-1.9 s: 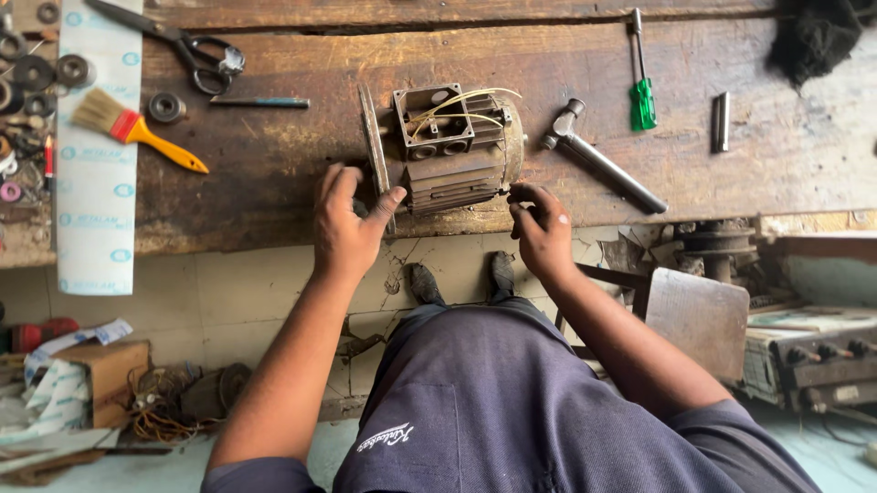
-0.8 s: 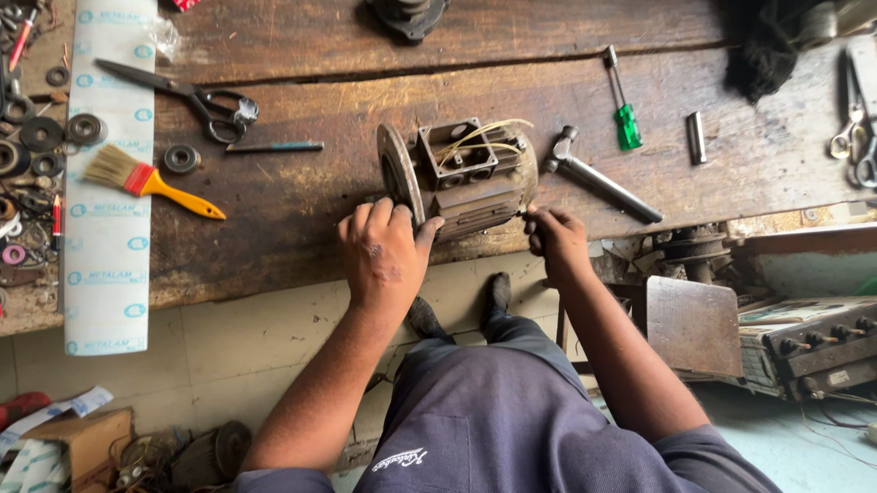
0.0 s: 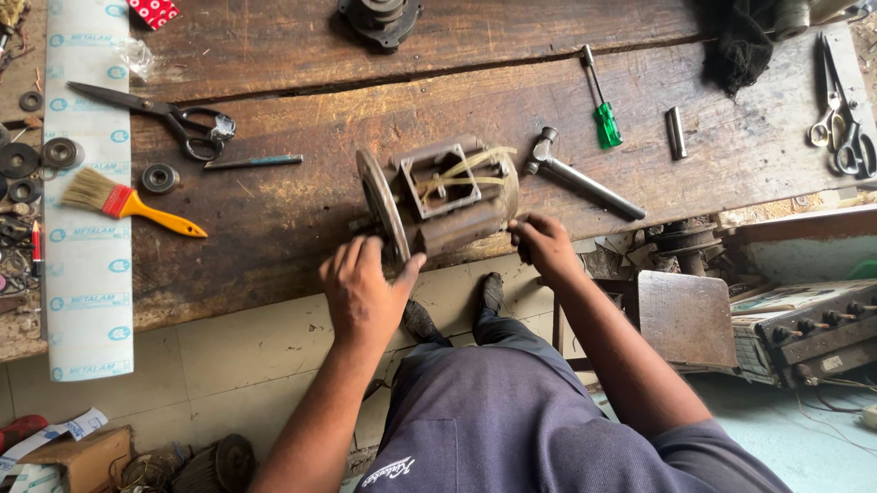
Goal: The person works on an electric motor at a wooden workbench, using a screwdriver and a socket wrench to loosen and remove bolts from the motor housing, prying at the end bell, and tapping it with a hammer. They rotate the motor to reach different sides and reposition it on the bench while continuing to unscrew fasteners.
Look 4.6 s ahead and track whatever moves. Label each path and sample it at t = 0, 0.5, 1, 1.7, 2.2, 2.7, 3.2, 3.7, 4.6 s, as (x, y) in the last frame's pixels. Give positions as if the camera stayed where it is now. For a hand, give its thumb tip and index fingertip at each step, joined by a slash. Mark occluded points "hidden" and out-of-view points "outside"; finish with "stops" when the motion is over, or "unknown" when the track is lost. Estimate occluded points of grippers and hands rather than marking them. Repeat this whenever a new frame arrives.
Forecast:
electric motor: (441, 200) (395, 253) (333, 291) (340, 313) (361, 277) (353, 274) (356, 265) stops
green-handled socket driver: (602, 100) (602, 100) (602, 100) (547, 139) (540, 203) (539, 211) (546, 201) (526, 229) (520, 232)
left hand: (422, 259)/(382, 248) (377, 323)/(333, 323) (258, 288)/(225, 287) (257, 313)/(243, 298) (283, 257)/(269, 242) (269, 251)/(260, 243) (274, 242)/(265, 234) (277, 243)/(266, 235) (283, 237)/(272, 229)
right hand: (515, 224)/(510, 230) (505, 237)/(504, 233) (511, 187)/(519, 164) (547, 181)/(533, 168) (528, 283)/(518, 262) (509, 297)/(507, 277) (507, 287)/(504, 270) (505, 292)/(495, 287) (504, 289)/(494, 289)

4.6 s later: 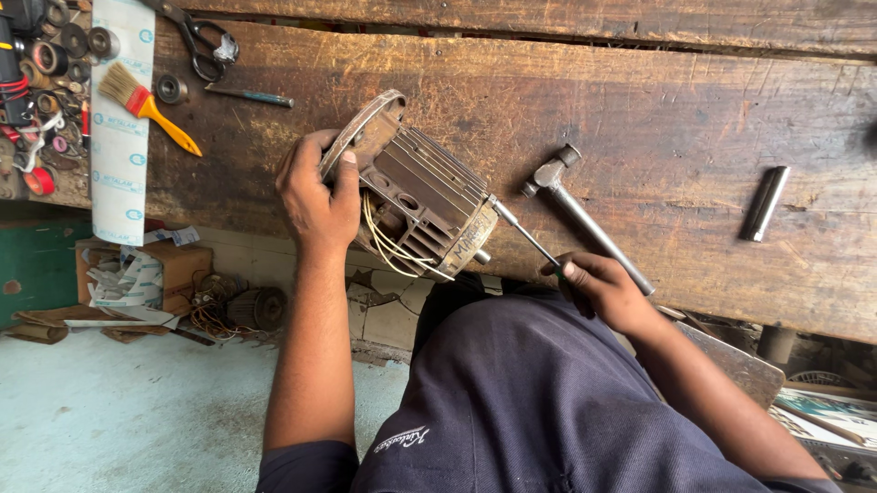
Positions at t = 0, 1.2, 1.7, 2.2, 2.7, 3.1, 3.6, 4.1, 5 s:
electric motor: (414, 194) (416, 190) (415, 187) (411, 188) (407, 185) (404, 185) (403, 181) (405, 181) (477, 145)
green-handled socket driver: (548, 256) (551, 249) (553, 238) (546, 251) (542, 248) (539, 248) (540, 242) (540, 244) (604, 231)
left hand: (347, 151)/(341, 139) (349, 144)/(342, 134) (349, 143)/(343, 131) (344, 143)/(338, 131) (339, 141)/(333, 130) (336, 142)/(327, 131) (335, 137)/(326, 129) (338, 135)/(331, 127) (397, 126)/(396, 102)
right hand: (560, 270)/(552, 264) (563, 257)/(559, 259) (561, 257)/(575, 238) (553, 268)/(560, 253) (558, 249)/(553, 260) (549, 258)/(549, 255) (546, 257)/(559, 235) (551, 244)/(550, 246) (638, 237)/(658, 219)

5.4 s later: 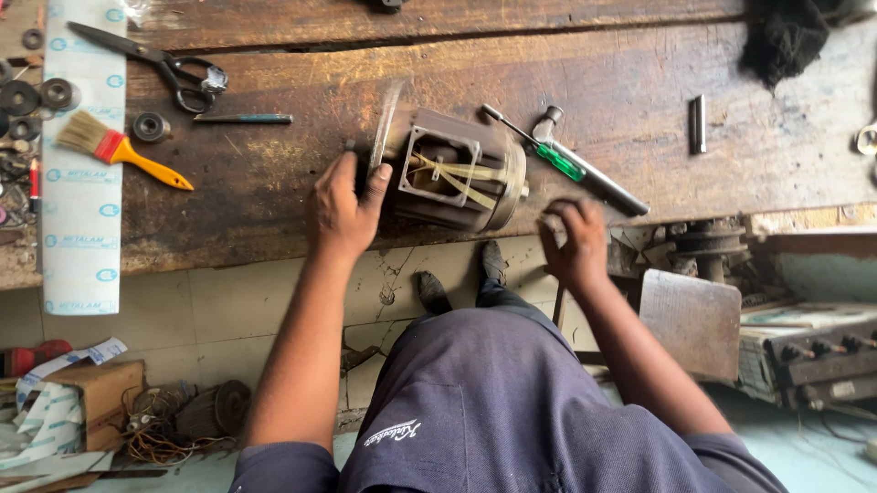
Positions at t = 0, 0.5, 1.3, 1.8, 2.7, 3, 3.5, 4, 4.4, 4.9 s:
electric motor: (449, 171) (450, 169) (451, 169) (439, 180) (399, 216) (403, 212) (398, 210) (378, 213) (368, 234) (389, 220)
long thin bolt: hidden (499, 213) (523, 213) (577, 189) (521, 212) (528, 208) (514, 213) (479, 196) (452, 217) (439, 220)
left hand: (386, 167)/(360, 178) (395, 174)/(369, 177) (403, 181)/(378, 183) (384, 196)/(359, 195) (339, 264)/(314, 239) (345, 256)/(320, 234) (339, 257)/(307, 228) (315, 261)/(279, 229) (302, 288)/(266, 260) (328, 263)/(295, 240)
right hand: (539, 225)/(546, 211) (513, 209)/(506, 215) (553, 204)/(557, 202) (632, 198)/(631, 195) (577, 208)/(574, 204) (586, 206)/(584, 202) (562, 221)/(562, 220) (519, 193)/(524, 186) (492, 222)/(492, 213) (478, 225)/(481, 213)

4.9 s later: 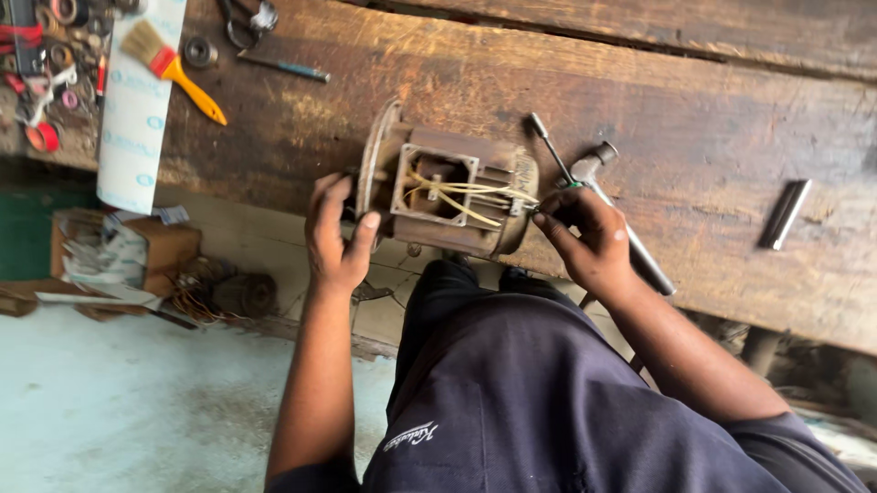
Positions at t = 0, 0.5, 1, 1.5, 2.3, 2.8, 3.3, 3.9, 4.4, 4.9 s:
electric motor: (447, 189) (506, 206) (512, 207) (488, 193) (436, 181) (425, 175) (426, 178) (434, 186) (472, 193) (483, 192)
green-handled socket driver: (562, 166) (562, 166) (562, 166) (605, 182) (618, 207) (604, 205) (601, 199) (593, 215) (618, 225) (634, 226)
left hand: (374, 215)/(351, 181) (451, 248)/(431, 210) (460, 257)/(441, 208) (418, 215)/(392, 181) (413, 208)/(378, 181) (499, 239)/(431, 184) (507, 244)/(425, 176) (352, 189)/(328, 165) (396, 204)/(392, 183) (422, 209)/(408, 182)
right hand: (537, 222)/(545, 210) (613, 252)/(622, 239) (614, 265)/(630, 240) (632, 241)/(657, 227) (630, 245)/(630, 210) (621, 235)/(617, 204) (605, 223)/(610, 204) (616, 241)/(623, 211) (674, 249)/(674, 224) (697, 260)/(689, 228)

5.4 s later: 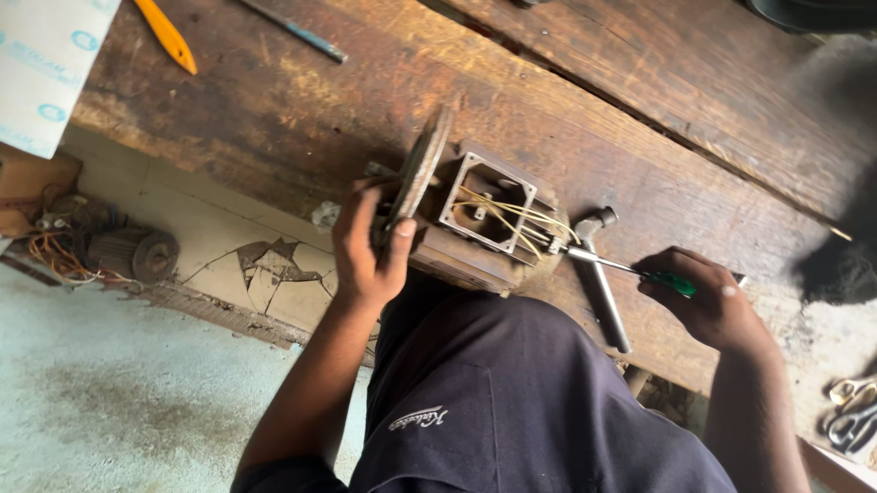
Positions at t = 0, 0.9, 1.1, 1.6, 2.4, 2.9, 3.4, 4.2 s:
electric motor: (480, 219) (442, 195) (471, 201) (514, 219) (515, 222) (509, 218) (508, 215) (506, 204)
green-handled socket driver: (633, 271) (572, 248) (566, 233) (617, 250) (623, 273) (626, 260) (601, 261) (599, 226)
left hand: (408, 217)/(391, 178) (517, 234)/(519, 221) (502, 234)/(511, 188) (443, 198)/(450, 145) (446, 203)/(452, 149) (439, 192)/(444, 140) (433, 190)/(441, 138) (434, 174)/(445, 124)
right hand: (643, 289)/(638, 267) (549, 256)/(550, 247) (527, 238)/(532, 228) (578, 258)/(586, 254) (579, 271)/(595, 261) (575, 257)/(587, 247) (564, 256)/(576, 249) (572, 238)/(581, 234)

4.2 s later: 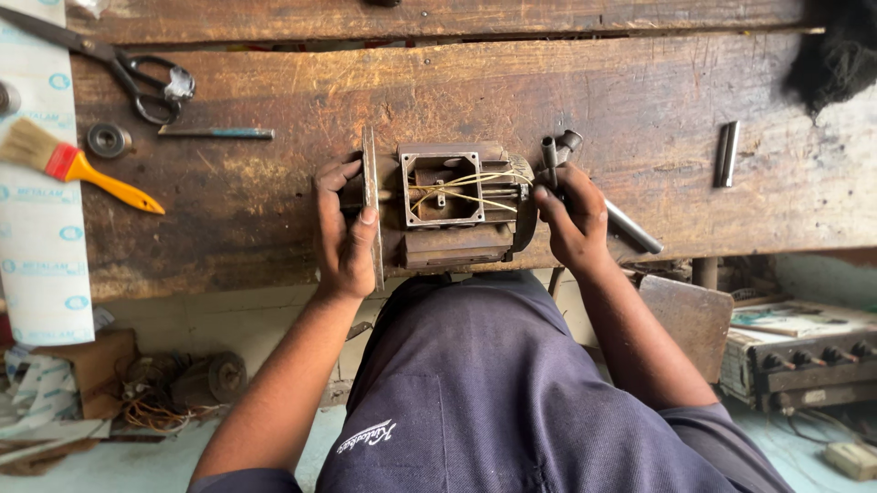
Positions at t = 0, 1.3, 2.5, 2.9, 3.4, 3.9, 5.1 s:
electric motor: (449, 203) (364, 207) (379, 202) (380, 197) (377, 199) (374, 196) (369, 193)
green-handled socket driver: (554, 173) (458, 185) (460, 185) (462, 184) (458, 171) (453, 176) (526, 169)
left hand: (371, 213)/(360, 165) (441, 218)/(427, 203) (298, 227)/(276, 213) (300, 226)/(278, 211) (302, 221)/(277, 208) (296, 219)/(273, 206) (289, 226)/(270, 212)
right hand: (536, 196)/(541, 188) (458, 199)/(457, 180) (462, 188)/(460, 173) (469, 183)/(464, 167) (463, 181)/(461, 163) (461, 181)/(457, 162) (556, 186)/(526, 166)

